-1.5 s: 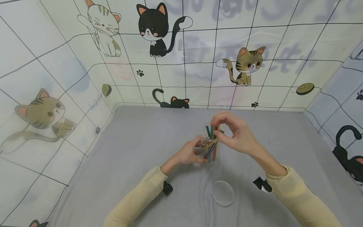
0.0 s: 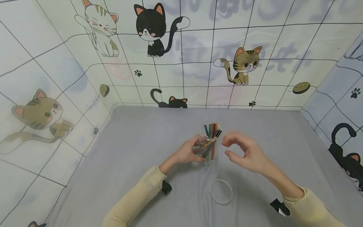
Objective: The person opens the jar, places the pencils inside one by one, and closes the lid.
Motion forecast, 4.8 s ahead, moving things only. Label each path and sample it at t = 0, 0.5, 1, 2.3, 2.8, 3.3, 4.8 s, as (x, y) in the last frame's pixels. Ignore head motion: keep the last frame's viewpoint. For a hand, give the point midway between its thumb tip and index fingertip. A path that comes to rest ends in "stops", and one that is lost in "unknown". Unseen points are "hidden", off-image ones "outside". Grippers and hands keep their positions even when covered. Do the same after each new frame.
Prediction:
clear round plastic lid: (221, 192) (221, 192) (221, 192) (221, 192) (221, 192) (222, 191) (231, 175)
right hand: (228, 149) (228, 157) (227, 164) (224, 180) (223, 186) (222, 188) (230, 173)

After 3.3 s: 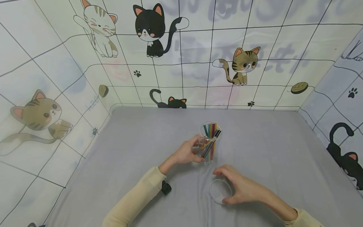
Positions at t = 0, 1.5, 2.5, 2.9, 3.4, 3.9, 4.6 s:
clear round plastic lid: (221, 190) (230, 175) (235, 151) (230, 135) (217, 126) (213, 128) (213, 128)
right hand: (221, 188) (229, 173) (233, 151) (227, 136) (216, 127) (212, 129) (212, 130)

